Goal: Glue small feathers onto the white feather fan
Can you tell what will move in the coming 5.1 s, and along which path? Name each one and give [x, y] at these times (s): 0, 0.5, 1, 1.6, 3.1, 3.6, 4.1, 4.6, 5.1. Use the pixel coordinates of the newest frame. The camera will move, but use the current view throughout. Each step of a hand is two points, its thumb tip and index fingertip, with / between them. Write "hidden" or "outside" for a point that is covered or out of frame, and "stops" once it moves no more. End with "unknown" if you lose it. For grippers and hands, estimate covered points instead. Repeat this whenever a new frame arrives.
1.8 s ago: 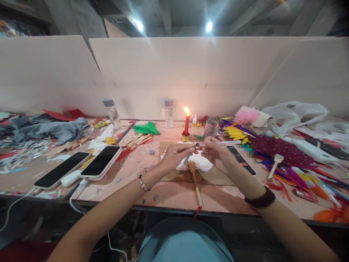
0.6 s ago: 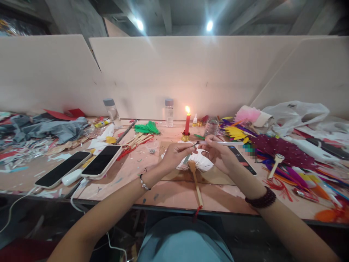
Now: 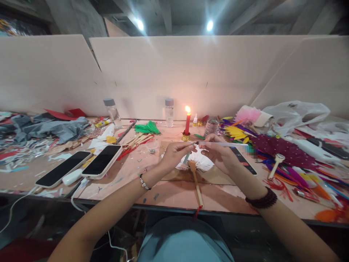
translucent hot glue stick: [222, 144] [223, 146] [221, 147] [225, 145] [199, 201] stops
left hand: [196, 147]/[197, 152] [196, 146]/[197, 152] [197, 147]/[197, 154] [197, 146]/[197, 153] [189, 140]/[188, 144] [189, 141]/[187, 145] [191, 143]/[188, 146] stops
right hand: [204, 144]/[209, 141] [202, 146]/[208, 142] [201, 146]/[207, 143] [204, 144]/[210, 142] [195, 190]/[189, 182] [194, 189]/[193, 190] [195, 190]/[191, 186] stops

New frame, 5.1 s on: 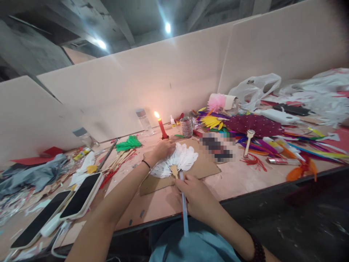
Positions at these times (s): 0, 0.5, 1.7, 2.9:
left hand: [172, 147]/[171, 151] [171, 145]/[170, 149] [172, 146]/[175, 142] [174, 147]/[175, 148]

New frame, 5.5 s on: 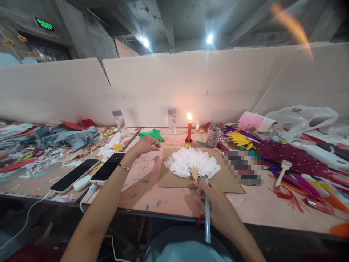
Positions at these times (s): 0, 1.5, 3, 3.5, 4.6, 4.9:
translucent hot glue stick: [207, 210] [212, 156] [215, 156] [214, 155] [211, 152] [206, 146]
left hand: [159, 148]/[159, 149] [194, 159]/[194, 158] [192, 159]/[192, 162] [192, 159]/[190, 163] [193, 156]/[193, 163] [190, 151]/[190, 158]
right hand: [198, 195]/[192, 188] [196, 156]/[203, 154] [194, 157]/[204, 156] [195, 158]/[204, 156] [202, 145]/[204, 155] [211, 133]/[198, 145]

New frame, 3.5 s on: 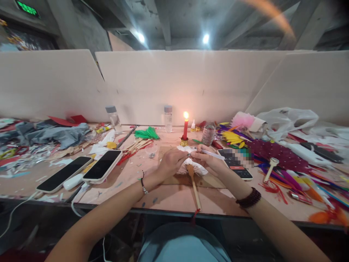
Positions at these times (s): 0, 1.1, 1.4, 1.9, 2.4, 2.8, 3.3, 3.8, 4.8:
translucent hot glue stick: [209, 153] [207, 149] [202, 144] [199, 122] [195, 122] [195, 121] [197, 124] [212, 149] [218, 160]
left hand: [188, 156]/[186, 161] [189, 154]/[189, 161] [186, 149]/[186, 156] [184, 147]/[184, 154] [185, 147]/[184, 155] [184, 147]/[183, 155] [184, 147]/[185, 151] [189, 152]/[191, 154] [190, 153]/[192, 158]
right hand: [192, 155]/[200, 154] [199, 143]/[200, 152] [207, 131]/[195, 143] [202, 117]/[200, 120] [198, 117]/[195, 116] [196, 118]/[193, 117] [200, 115]/[197, 120] [196, 144]/[204, 144] [195, 152]/[201, 149]

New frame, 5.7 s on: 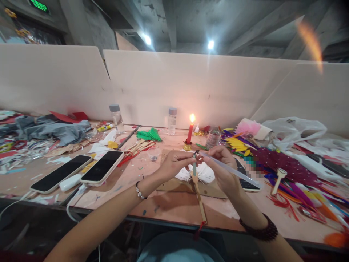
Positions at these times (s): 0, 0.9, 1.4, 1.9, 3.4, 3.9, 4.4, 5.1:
translucent hot glue stick: [229, 170] [230, 170] [233, 172] [235, 171] [273, 173] [234, 201] [207, 220] [208, 220]
left hand: [198, 160]/[200, 165] [197, 158]/[196, 165] [197, 158]/[197, 165] [199, 159]/[196, 169] [189, 166]/[186, 174] [192, 155]/[190, 160] unknown
right hand: [203, 157]/[209, 156] [203, 159]/[208, 159] [205, 157]/[211, 157] [206, 156]/[211, 157] [244, 143]/[255, 146] unknown

